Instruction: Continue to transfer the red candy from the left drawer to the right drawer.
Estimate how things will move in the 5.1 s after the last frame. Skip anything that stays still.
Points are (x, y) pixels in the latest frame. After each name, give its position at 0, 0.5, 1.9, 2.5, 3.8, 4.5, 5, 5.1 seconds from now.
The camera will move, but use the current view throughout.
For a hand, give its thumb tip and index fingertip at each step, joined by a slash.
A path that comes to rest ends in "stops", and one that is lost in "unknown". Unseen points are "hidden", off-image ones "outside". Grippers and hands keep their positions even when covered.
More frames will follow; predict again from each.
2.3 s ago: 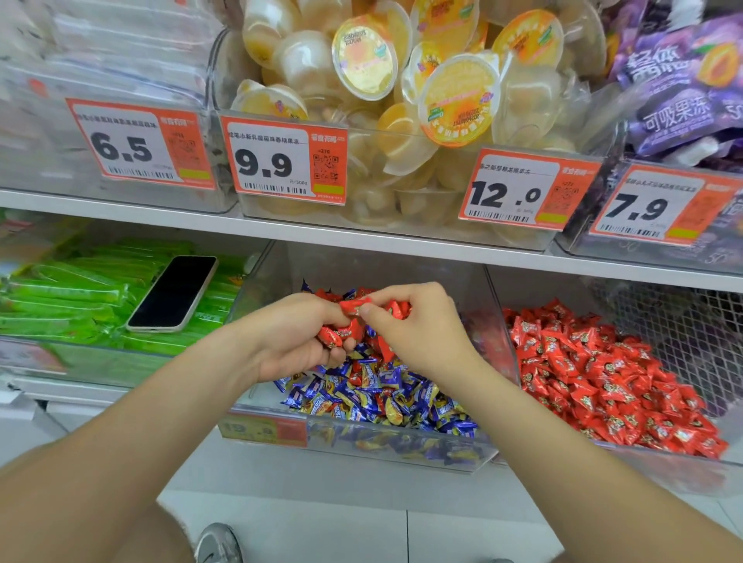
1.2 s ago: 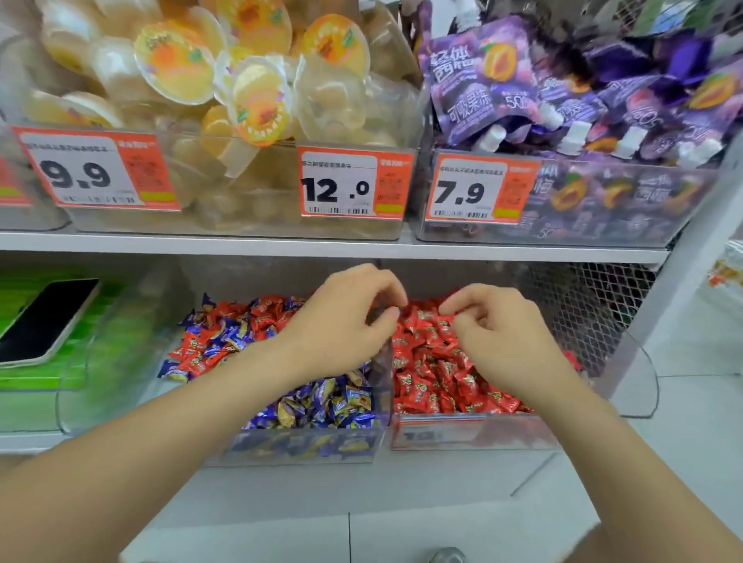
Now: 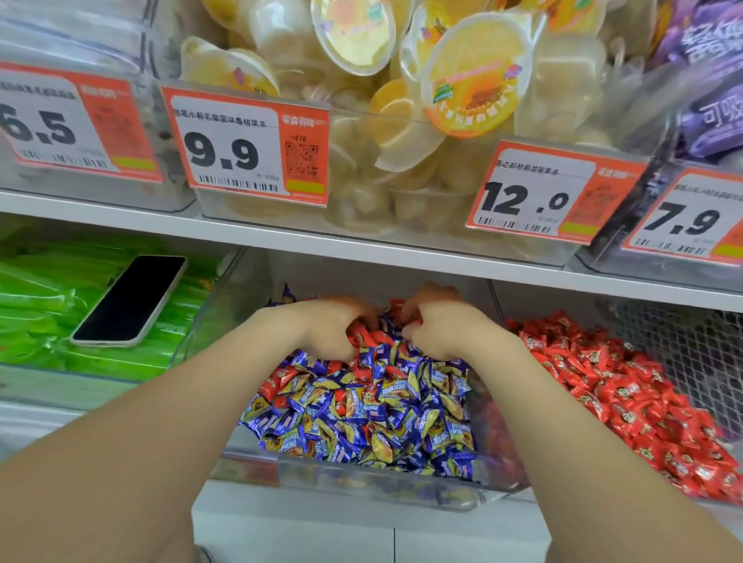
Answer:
bunch of red wrapped candies: (359, 332) (318, 324) (332, 354) (366, 331) hidden hidden hidden hidden
bunch of red wrapped candies: (406, 316) (357, 354) (361, 347) (450, 341) hidden hidden hidden hidden
left hand: (354, 355)/(375, 331) (331, 336)/(335, 330) (333, 365)/(331, 359) (384, 325)/(379, 325) (389, 362)/(383, 382) (269, 407)/(300, 358) (266, 357)/(282, 365) (270, 387)/(266, 379)
right hand: (411, 329)/(411, 324) (343, 374)/(348, 350) (349, 354)/(365, 360) (440, 324)/(423, 336) (463, 393)/(434, 389) (351, 380)/(357, 378) (421, 338)/(396, 348) (409, 360)/(405, 376)

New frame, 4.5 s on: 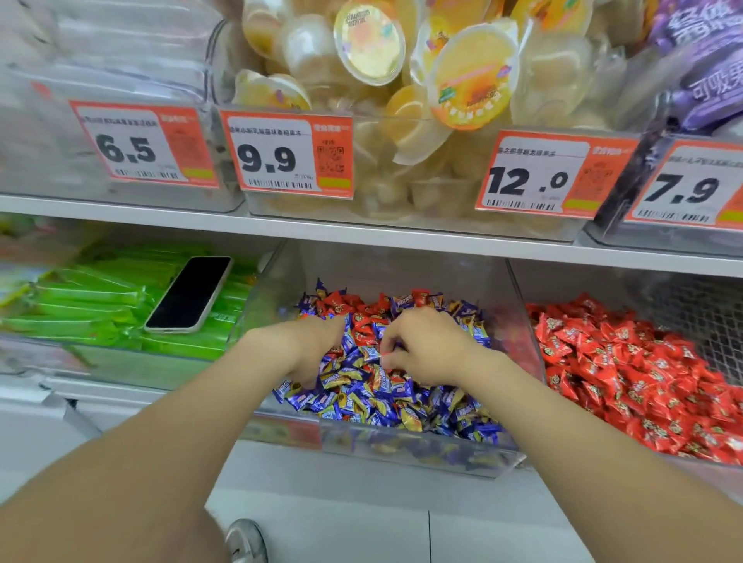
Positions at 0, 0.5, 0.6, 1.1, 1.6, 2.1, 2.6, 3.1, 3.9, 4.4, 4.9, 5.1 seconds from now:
bunch of red wrapped candies: hidden hidden hidden (336, 354) (332, 340) (332, 364) (340, 348) (341, 362) (370, 318) (394, 318) (407, 319) (432, 321)
bunch of red wrapped candies: hidden hidden hidden (412, 336) (399, 373) (396, 366) (411, 320) (397, 360) (417, 336) (441, 344) (490, 336) (529, 333)
left hand: (308, 385)/(333, 343) (304, 341)/(318, 348) (308, 368)/(305, 361) (321, 387)/(341, 355) (323, 344)/(341, 348) (328, 385)/(337, 358) (323, 344)/(345, 354) (339, 375)/(350, 355) (378, 315)/(373, 332) (397, 316)/(402, 320) (412, 313)/(420, 306) (437, 312)/(443, 303)
right hand: (380, 360)/(385, 359) (443, 320)/(421, 330) (434, 341)/(430, 356) (409, 339)/(410, 337) (393, 382)/(425, 399) (388, 388)/(389, 357) (399, 323)/(420, 340) (386, 393)/(384, 344) (388, 347)/(408, 360) (407, 353)/(427, 368) (458, 344)/(461, 348) (496, 327)/(490, 329)

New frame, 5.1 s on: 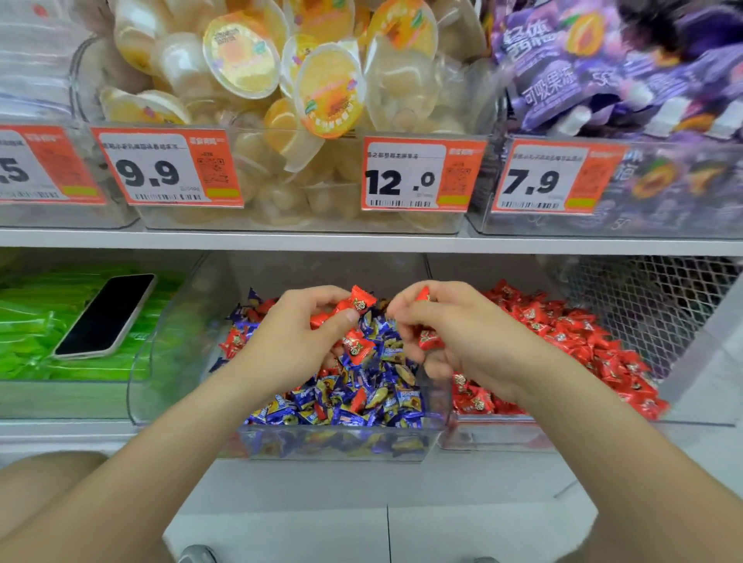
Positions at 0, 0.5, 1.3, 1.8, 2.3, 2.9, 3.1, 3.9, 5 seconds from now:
bunch of red wrapped candies: (347, 318) (505, 308) hidden hidden hidden hidden hidden hidden hidden
bunch of red wrapped candies: (427, 320) (540, 306) hidden hidden hidden hidden hidden hidden hidden
bunch of red wrapped candies: hidden hidden hidden (356, 356) (351, 340) (326, 358) (334, 331) (323, 346) (326, 366)
left hand: (350, 309)/(357, 300) (519, 309)/(529, 304) (350, 357)/(370, 366) (316, 414)/(345, 383) (312, 401)/(316, 393) (270, 390)/(285, 364) (268, 393)/(280, 365) (250, 421)/(264, 397) (250, 355)/(243, 353)
right hand: (399, 318)/(393, 320) (533, 308)/(512, 306) (421, 346)/(397, 341) (356, 357)/(340, 366) (353, 341)/(356, 359) (322, 368)/(341, 357) (325, 334)/(329, 332) (314, 352)/(311, 350) (306, 347)/(297, 360)

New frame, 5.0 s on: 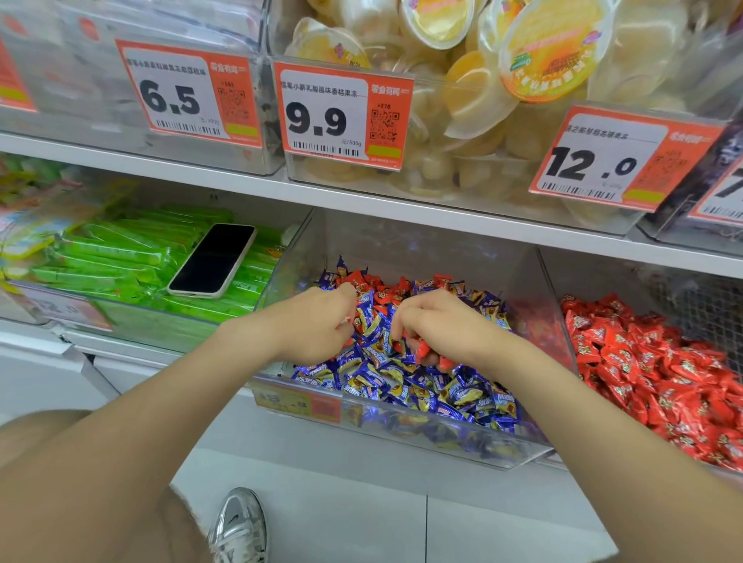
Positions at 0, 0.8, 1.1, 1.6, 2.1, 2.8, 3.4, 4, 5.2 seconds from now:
bunch of red wrapped candies: (427, 352) (414, 347) (411, 341) (448, 350) (441, 347) (433, 342) hidden hidden hidden
bunch of red wrapped candies: (347, 322) (340, 355) (365, 318) hidden hidden hidden (518, 326) hidden hidden
left hand: (347, 324)/(341, 322) (330, 365)/(331, 350) (348, 316)/(358, 322) (382, 356)/(376, 337) (359, 301)/(348, 305) (366, 328)/(358, 316) (535, 323)/(525, 345) (663, 357)/(659, 334) (341, 331)/(346, 311)
right hand: (408, 328)/(398, 339) (406, 358)/(422, 366) (400, 351)/(416, 337) (428, 322)/(452, 345) (429, 309)/(439, 333) (400, 305)/(415, 337) (600, 297)/(592, 303) (681, 355)/(671, 312) (365, 336)/(360, 273)

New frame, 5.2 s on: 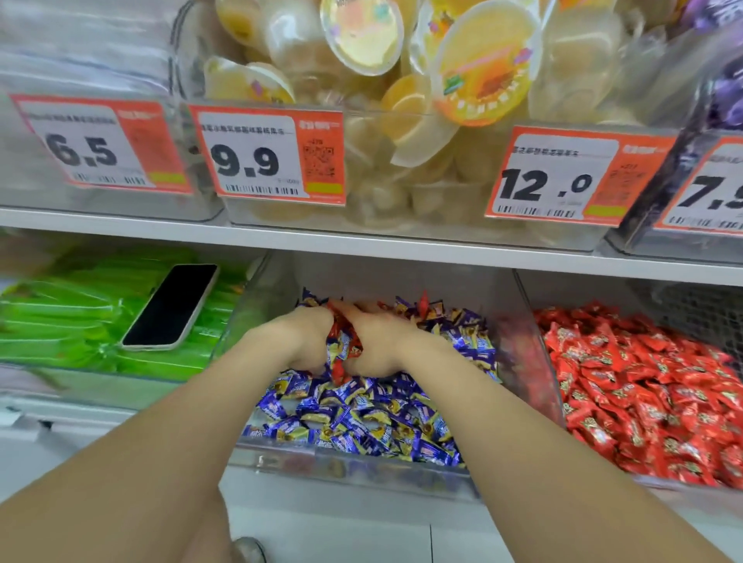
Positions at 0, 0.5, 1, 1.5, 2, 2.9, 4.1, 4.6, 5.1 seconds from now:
bunch of red wrapped candies: hidden (343, 345) (346, 342) (351, 355) (355, 341) (345, 341) hidden (333, 347) (335, 364)
bunch of red wrapped candies: hidden (383, 321) (401, 322) (425, 331) (440, 351) (372, 364) (392, 356) (374, 362) (388, 331)
left hand: (315, 368)/(320, 346) (325, 349)/(337, 340) (350, 362)/(357, 352) (356, 345)/(354, 340) (346, 322)/(355, 337) (338, 354)/(323, 362) (354, 370)/(338, 349) (356, 359)/(315, 354) (332, 387)/(323, 377)
right hand: (342, 370)/(332, 303) (361, 337)/(362, 327) (379, 322)/(387, 330) (404, 315)/(394, 323) (432, 382)/(430, 354) (361, 386)/(372, 353) (372, 345)/(369, 365) (376, 372)/(372, 348) (365, 340)/(393, 345)

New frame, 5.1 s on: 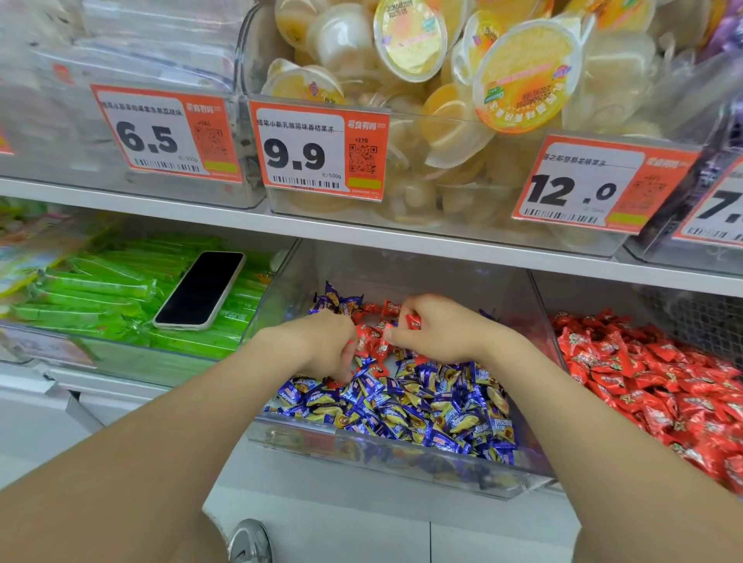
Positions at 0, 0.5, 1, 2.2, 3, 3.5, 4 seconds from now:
bunch of red wrapped candies: (352, 354) (349, 357) (356, 323) (652, 362) hidden hidden hidden
bunch of red wrapped candies: (406, 325) (390, 346) (388, 336) (651, 389) hidden hidden hidden
left hand: (348, 377)/(340, 366) (338, 374)/(329, 369) (350, 315)/(343, 324) (671, 360)/(664, 363) (514, 324)/(502, 337) (329, 329)/(340, 320) (335, 333)/(354, 319)
right hand: (384, 332)/(410, 339) (378, 362)/(387, 362) (384, 350)/(412, 343) (640, 412)/(616, 356) (568, 362)/(542, 366) (390, 335)/(391, 327) (377, 365)/(374, 340)

